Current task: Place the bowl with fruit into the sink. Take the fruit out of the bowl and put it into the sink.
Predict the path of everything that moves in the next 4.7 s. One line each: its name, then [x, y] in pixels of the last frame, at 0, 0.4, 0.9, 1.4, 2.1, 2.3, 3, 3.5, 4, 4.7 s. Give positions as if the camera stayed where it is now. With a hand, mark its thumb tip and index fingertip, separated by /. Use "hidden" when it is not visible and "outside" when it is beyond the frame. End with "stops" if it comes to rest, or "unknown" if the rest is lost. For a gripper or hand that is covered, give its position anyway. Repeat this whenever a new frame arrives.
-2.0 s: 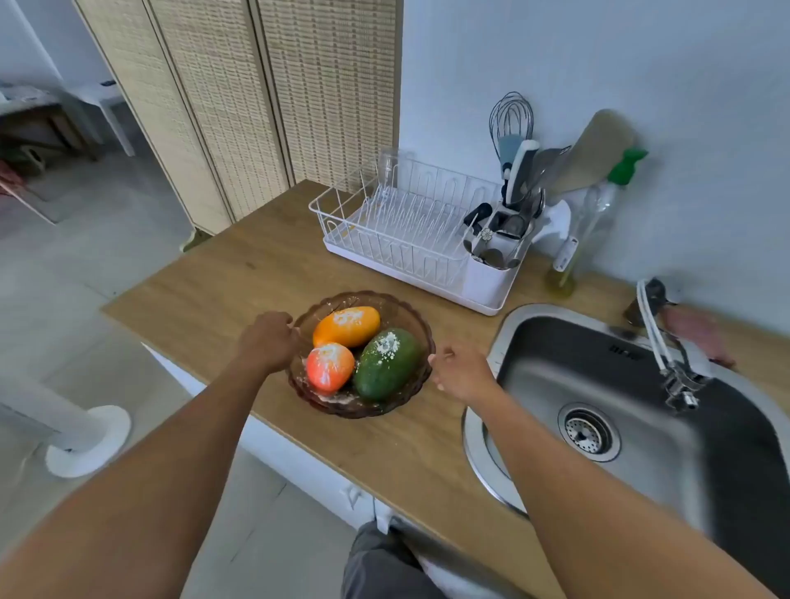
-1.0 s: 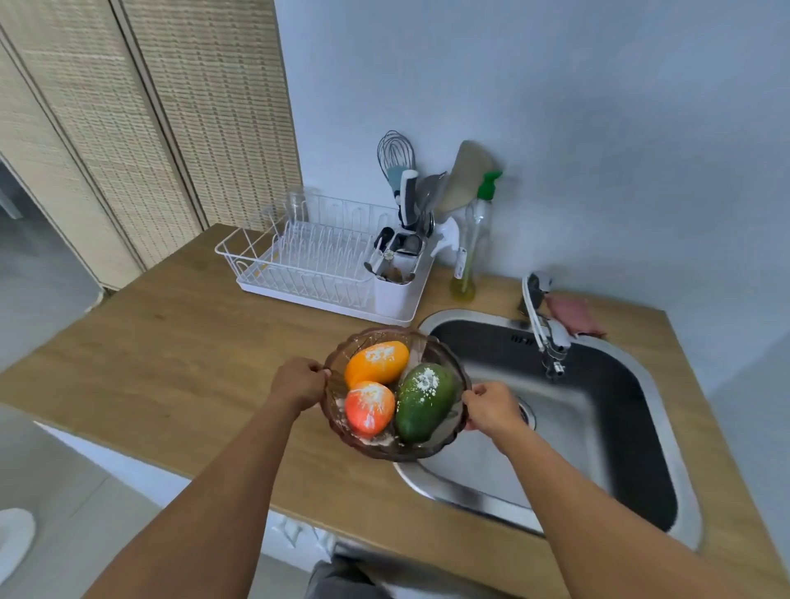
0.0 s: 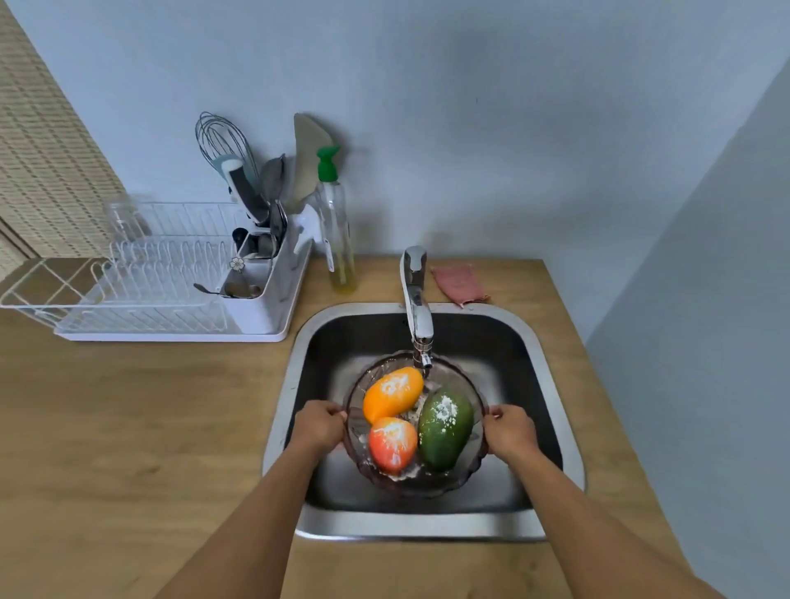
scalloped tinted glass bowl: [415, 424] [427, 431] [427, 436] [424, 437] [425, 436] [425, 437] [419, 439] [412, 441] stops
green avocado: [446, 427] [455, 435] [453, 441] [450, 441] [444, 432] [444, 431] [475, 368] [467, 370] [475, 375] [481, 381]
yellow-orange mango: [393, 393] [407, 398] [410, 400] [400, 399] [400, 399] [400, 399] [400, 399] [400, 399] [400, 399] [382, 409]
red-yellow apple: [393, 443] [406, 454] [406, 460] [398, 462] stops
left hand: [341, 415]/[351, 419] [357, 428]/[362, 425] [361, 431]/[366, 428] [367, 435]/[365, 425] [365, 436]/[363, 423] [365, 436]/[363, 424] [358, 436]/[357, 426] [352, 434]/[348, 425] [351, 438]/[346, 427] [350, 429]/[351, 425]
right hand: [488, 422]/[475, 426] [497, 431]/[487, 434] [493, 439]/[486, 436] [459, 418]/[478, 409] [423, 432]/[464, 405] [424, 435]/[462, 406] [457, 378]/[490, 344] [457, 390]/[475, 347] [465, 388]/[483, 349] [407, 425]/[394, 387]

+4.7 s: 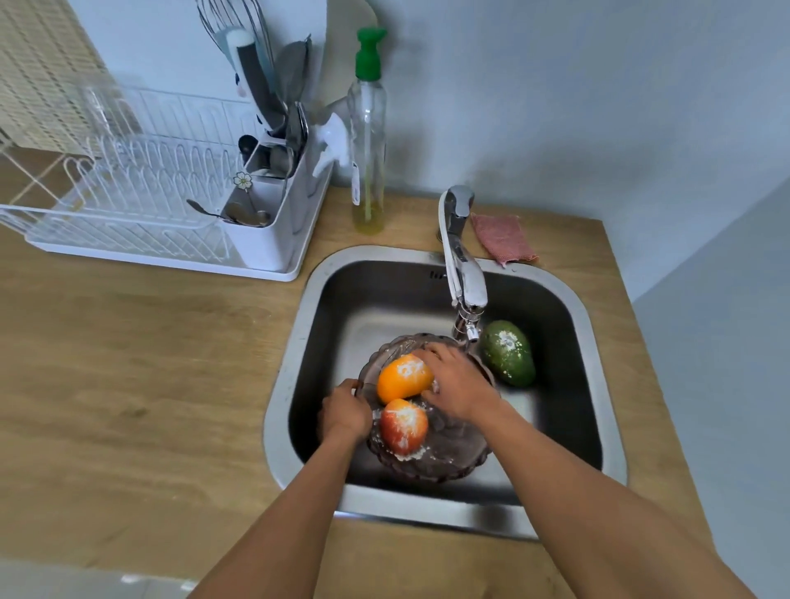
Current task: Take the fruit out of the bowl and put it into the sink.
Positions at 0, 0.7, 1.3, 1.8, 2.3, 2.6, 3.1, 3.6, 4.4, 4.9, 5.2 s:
scalloped tinted glass bowl: [426, 409] [429, 414] [433, 411] [427, 414] [437, 409] [437, 411] [438, 412] [436, 413] [445, 411] stops
yellow-orange mango: [405, 377] [406, 348] [388, 307] [378, 319] [378, 329] stops
red-yellow apple: [404, 426] [404, 426] [404, 426] [404, 426] [404, 426] [404, 426] [406, 425] [411, 422] [351, 424] [358, 443] [360, 446]
left hand: [362, 389]/[362, 383] [359, 392]/[360, 380] [363, 390]/[364, 376] [362, 391]/[366, 374] [362, 391]/[364, 377] [370, 387]/[357, 372] [415, 434]/[394, 390] [430, 444]/[398, 401] [357, 445]/[341, 387] [350, 463]/[354, 402] [352, 467]/[356, 401]
right hand: [425, 392]/[414, 348] [411, 375]/[417, 331] [388, 332]/[404, 290] [375, 341]/[395, 303] [467, 347]/[461, 342] [501, 397]/[505, 377] [507, 426]/[496, 402] [504, 422]/[496, 413] [513, 415]/[504, 409] stops

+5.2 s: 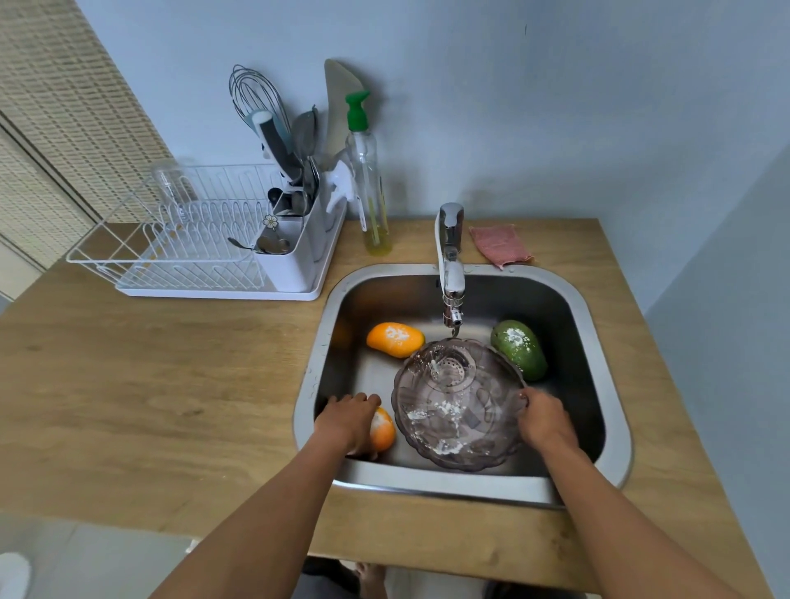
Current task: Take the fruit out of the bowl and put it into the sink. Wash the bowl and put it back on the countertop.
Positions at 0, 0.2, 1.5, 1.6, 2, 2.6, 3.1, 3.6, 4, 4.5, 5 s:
scalloped tinted glass bowl: [459, 405] [459, 403] [459, 404] [459, 403] [457, 402] [451, 362] [448, 350] [451, 355] [450, 360] [445, 368] [446, 369]
left hand: [374, 457]/[377, 400] [388, 454]/[383, 393] [397, 385]/[392, 370] [402, 380]/[393, 369] [401, 387]/[394, 392] [378, 339]/[385, 350] [371, 325]/[393, 334] [374, 319]/[397, 332] [376, 323]/[400, 339] [373, 333]/[392, 340] [371, 333]/[391, 339]
right hand: [526, 403]/[516, 397] [525, 400]/[520, 395] [521, 404]/[540, 392] [522, 401]/[540, 393] [524, 407]/[522, 409] [527, 360]/[527, 358] [529, 291]/[527, 301] [462, 230]/[457, 236] [453, 225]/[450, 228] [456, 221]/[451, 224] [449, 225]/[448, 225]

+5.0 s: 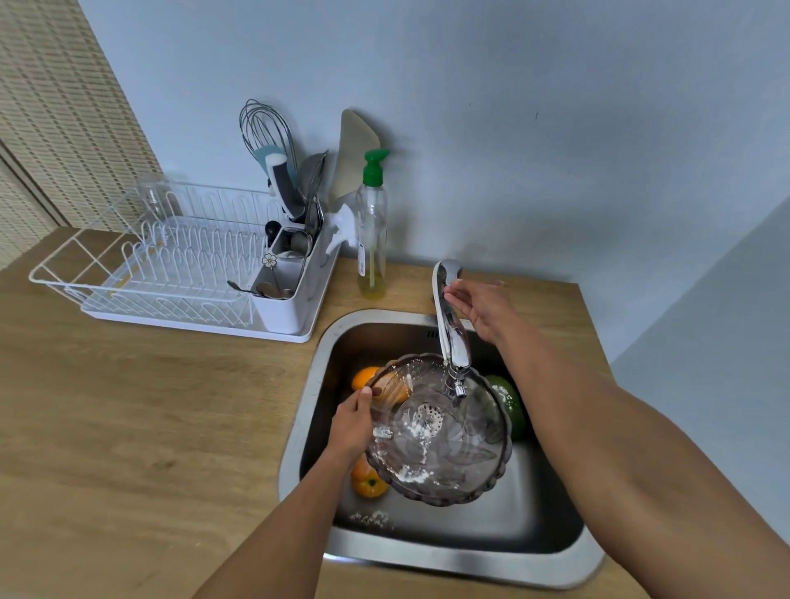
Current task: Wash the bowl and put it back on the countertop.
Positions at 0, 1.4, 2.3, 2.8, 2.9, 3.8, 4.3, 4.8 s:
scalloped tinted glass bowl: [437, 430] [445, 428] [459, 425] [437, 409] [441, 409] [466, 417] [467, 423] [462, 425]
left hand: [364, 387]/[383, 393] [370, 391]/[387, 398] [388, 411]/[418, 419] [370, 391]/[381, 381] [370, 394]/[384, 385] [394, 412]/[409, 404] [392, 417]/[414, 416] [389, 412]/[406, 411]
right hand: [451, 287]/[451, 288] [524, 346]/[522, 360] [528, 396]/[522, 377] [388, 469]/[383, 439] [395, 477]/[388, 462] [449, 493]/[457, 492] [430, 472]/[448, 490] [409, 455]/[401, 429]

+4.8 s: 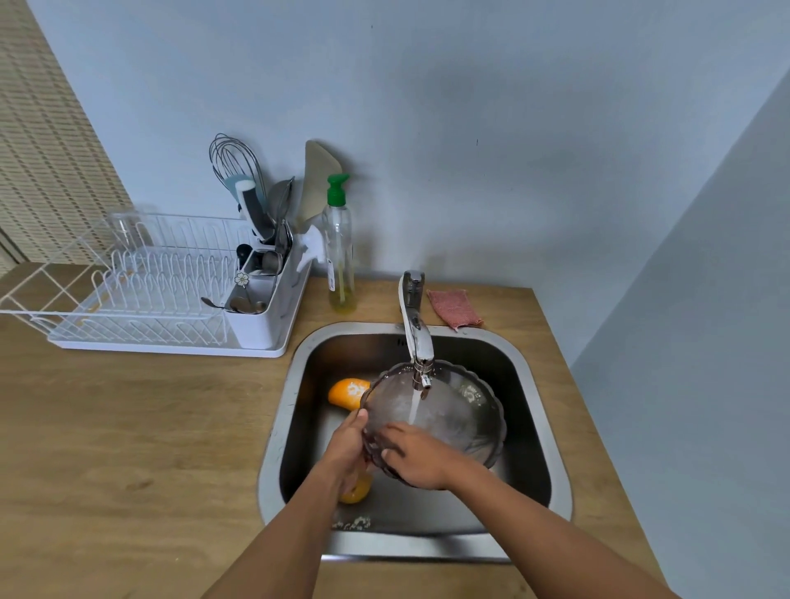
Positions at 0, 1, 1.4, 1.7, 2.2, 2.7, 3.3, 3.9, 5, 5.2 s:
scalloped tinted glass bowl: [433, 421] [428, 448] [427, 445] [422, 444] [435, 422] [410, 404] [404, 408] [423, 412] [417, 423] [407, 420]
left hand: [363, 415]/[380, 414] [356, 410]/[374, 421] [353, 413]/[373, 424] [351, 409]/[370, 416] [363, 394]/[380, 397] [347, 385]/[358, 378] [342, 383]/[348, 373] [352, 389]/[368, 384] [348, 404]/[362, 397] [349, 389]/[356, 383]
right hand: [384, 451]/[375, 430] [419, 415]/[433, 384] [377, 429]/[374, 424] [413, 427]/[424, 449] [370, 434]/[354, 411] [430, 439]/[446, 452] [390, 463]/[383, 457] [390, 415]/[392, 397] [358, 457]/[348, 435] [381, 472]/[390, 492]

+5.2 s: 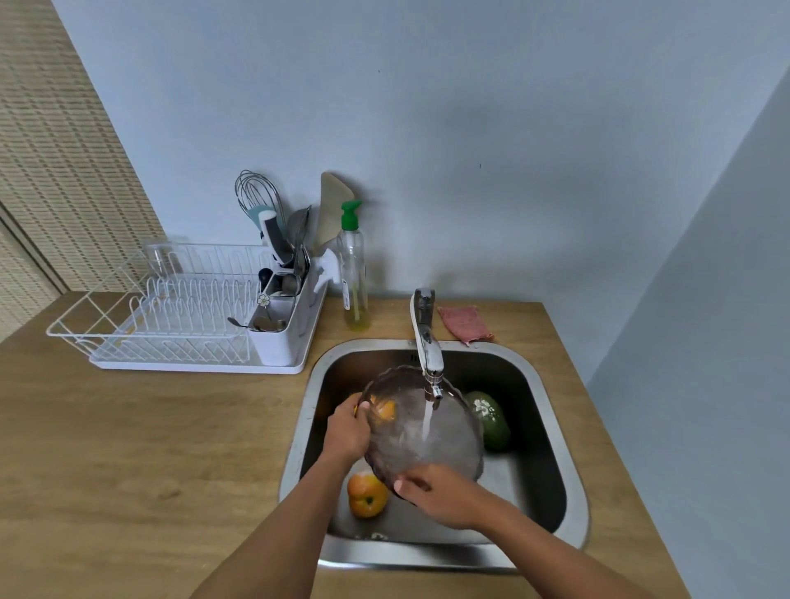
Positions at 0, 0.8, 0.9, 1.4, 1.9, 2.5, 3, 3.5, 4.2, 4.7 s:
scalloped tinted glass bowl: [421, 432] [371, 385] [373, 389] [367, 400] [362, 390] [354, 389] [338, 301] [326, 302] [260, 404] [186, 470]
left hand: [364, 402]/[371, 396] [339, 354]/[350, 325] [338, 357]/[349, 327] [323, 373]/[331, 351] [302, 404]/[324, 354] [294, 388]/[314, 346] [266, 273]/[263, 273] [240, 289]/[246, 282] [169, 408]/[178, 401] [73, 503]/[91, 491]
right hand: [396, 481]/[406, 501] [490, 436]/[478, 445] [491, 429]/[479, 440] [478, 414]/[478, 441] [476, 413]/[478, 436] [480, 372]/[481, 395] [443, 274]/[437, 285] [394, 291]/[392, 304] [331, 377]/[335, 386] [270, 435]/[264, 453]

